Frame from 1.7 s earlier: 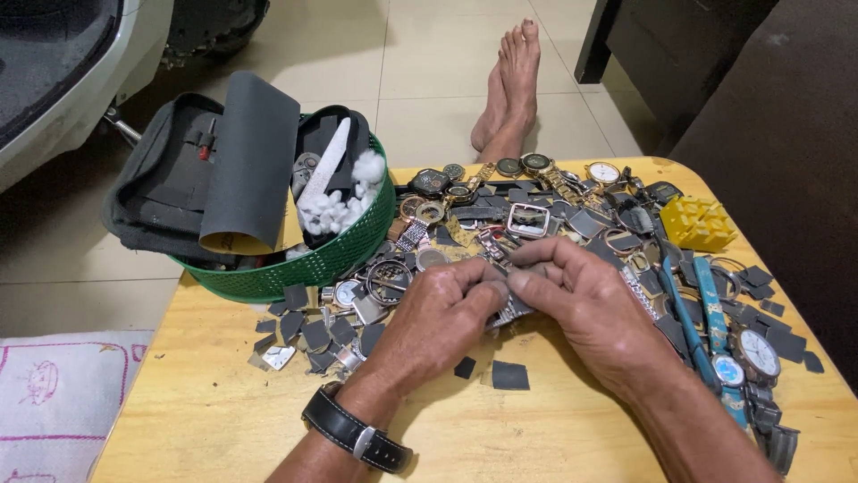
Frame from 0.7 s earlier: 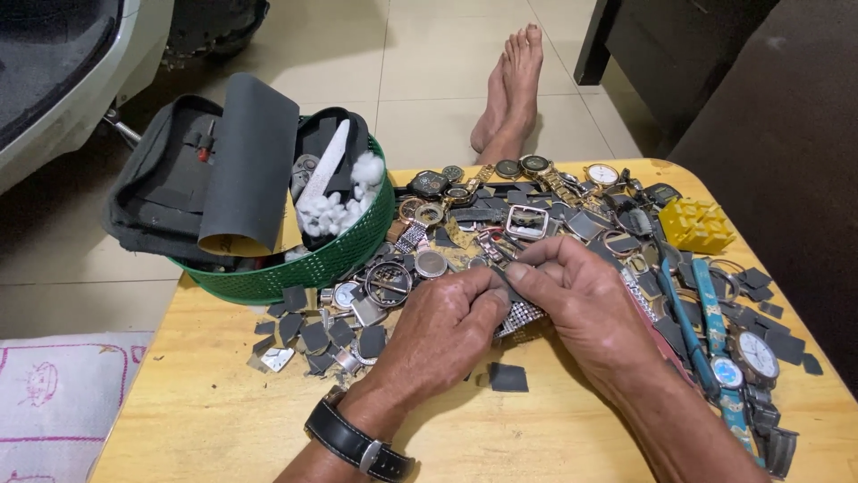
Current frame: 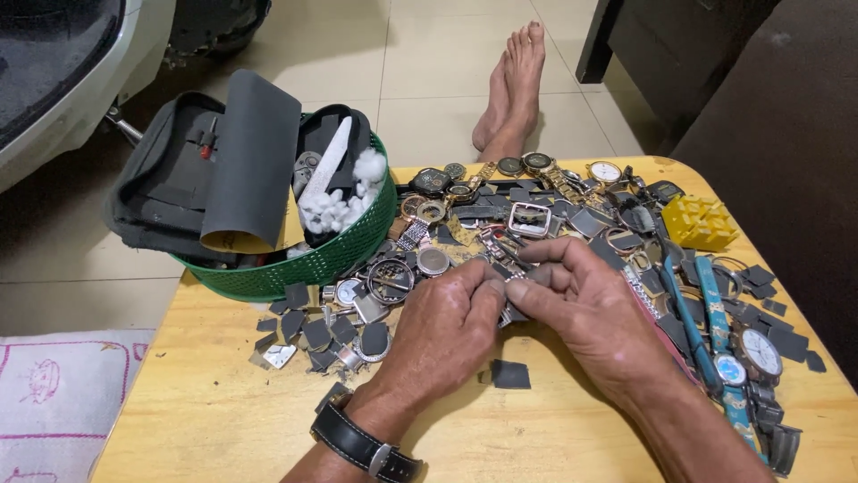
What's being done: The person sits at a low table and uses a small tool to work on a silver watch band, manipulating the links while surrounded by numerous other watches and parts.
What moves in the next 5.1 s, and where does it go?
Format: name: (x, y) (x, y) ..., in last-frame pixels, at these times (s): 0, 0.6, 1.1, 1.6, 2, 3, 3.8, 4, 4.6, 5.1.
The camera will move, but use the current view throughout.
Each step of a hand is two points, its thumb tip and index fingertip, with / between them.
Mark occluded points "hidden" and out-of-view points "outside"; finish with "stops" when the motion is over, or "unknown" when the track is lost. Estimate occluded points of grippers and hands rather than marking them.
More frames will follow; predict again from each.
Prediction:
silver metal link watch band: (511, 309) (520, 307) (506, 300) (467, 273) (472, 278) (498, 293) (509, 301) (514, 304) (511, 310) (526, 311)
small dark sandpaper piece: (504, 275) (500, 272) (516, 281) (500, 319) (500, 319) (500, 319) hidden hidden hidden hidden
small dark sandpaper piece with tan backing: hidden hidden hidden (485, 277) (493, 285) (502, 273) (519, 273) (527, 274) (518, 268) (522, 268)
left hand: (493, 286)/(495, 314) (506, 299)/(509, 317) (490, 299)/(497, 317) (450, 261)/(462, 265) (455, 263)/(465, 273) (487, 284)/(493, 286) (497, 287)/(507, 295) (503, 285)/(513, 291) (505, 288)/(513, 296) (513, 299)/(523, 311)
right hand: (516, 293)/(518, 251) (532, 274)/(530, 259) (527, 292)/(523, 260) (496, 288)/(502, 280) (505, 290)/(512, 280) (521, 297)/(514, 277) (525, 287)/(522, 259) (525, 293)/(527, 255) (524, 284)/(529, 253) (528, 277)/(528, 271)

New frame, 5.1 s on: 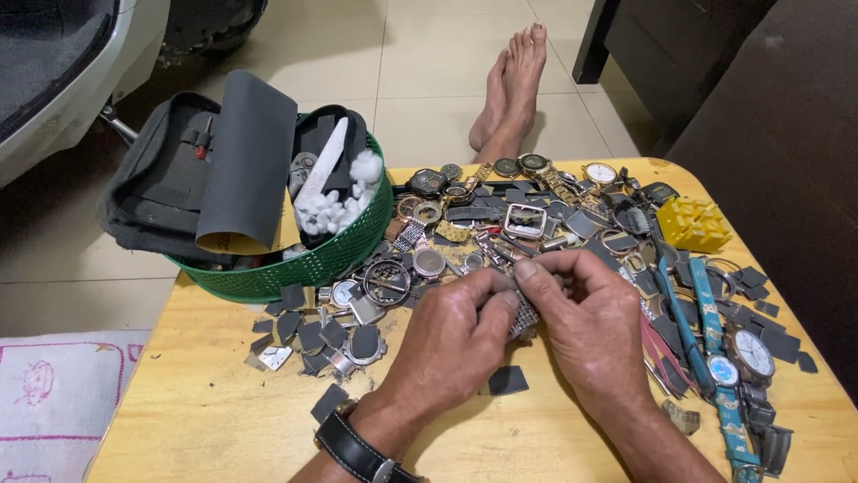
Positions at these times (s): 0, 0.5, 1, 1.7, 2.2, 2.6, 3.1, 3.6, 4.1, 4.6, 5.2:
silver metal link watch band: (523, 314) (517, 315) (516, 311) (513, 303) (510, 309) (504, 299) stops
left hand: (510, 302)/(520, 314) (511, 298)/(520, 308) (509, 293)/(520, 297) (501, 290)/(512, 296) (504, 292)/(511, 303) (496, 287)/(506, 292) stops
right hand: (525, 280)/(525, 273) (522, 284)/(522, 277) (522, 283)/(522, 279) (540, 277)/(549, 263) (525, 282)/(531, 283) (520, 288)/(518, 270) (521, 290)/(521, 272) (522, 291)/(521, 272) (518, 293)/(521, 275) (519, 287)/(523, 256) (519, 287)/(520, 280)

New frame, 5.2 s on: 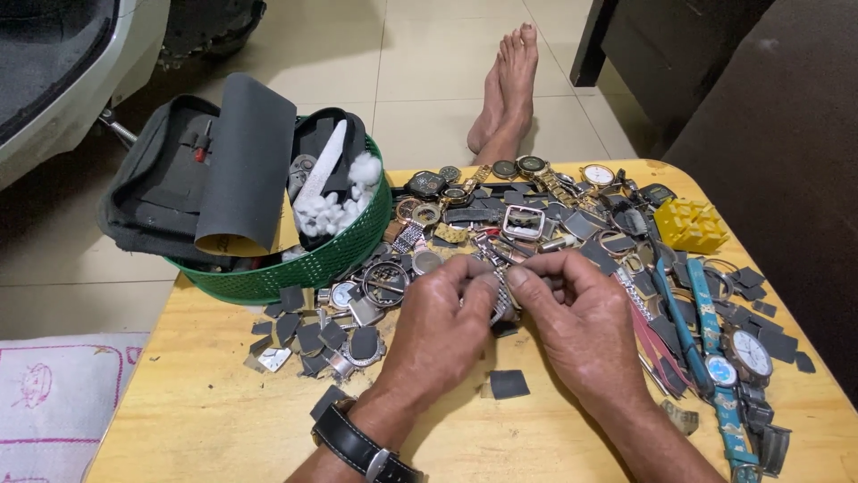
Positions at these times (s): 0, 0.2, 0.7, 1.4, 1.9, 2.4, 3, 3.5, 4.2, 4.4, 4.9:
silver metal link watch band: (501, 298) (506, 304) (510, 306) (514, 310) (501, 296) (521, 317) (509, 298) (517, 312) stops
small dark sandpaper piece with tan backing: (508, 275) (510, 273) (510, 273) (514, 272) (509, 275) (513, 270) (518, 267) (514, 269) (518, 284) (519, 295) (518, 284)
left hand: (493, 287)/(501, 291) (496, 291)/(505, 295) (501, 294)/(510, 299) (502, 297)/(514, 306) (491, 282)/(503, 289) (505, 302)/(515, 321) (492, 287)/(510, 297) (505, 300)/(516, 312) (506, 299)/(504, 322) stops
right hand: (516, 287)/(517, 280) (517, 284)/(519, 275) (519, 284)/(522, 277) (523, 280)/(520, 275) (517, 282)/(522, 279) (520, 276)/(525, 279) (524, 278)/(524, 275) (524, 277)/(522, 274) (530, 288)/(530, 262) stops

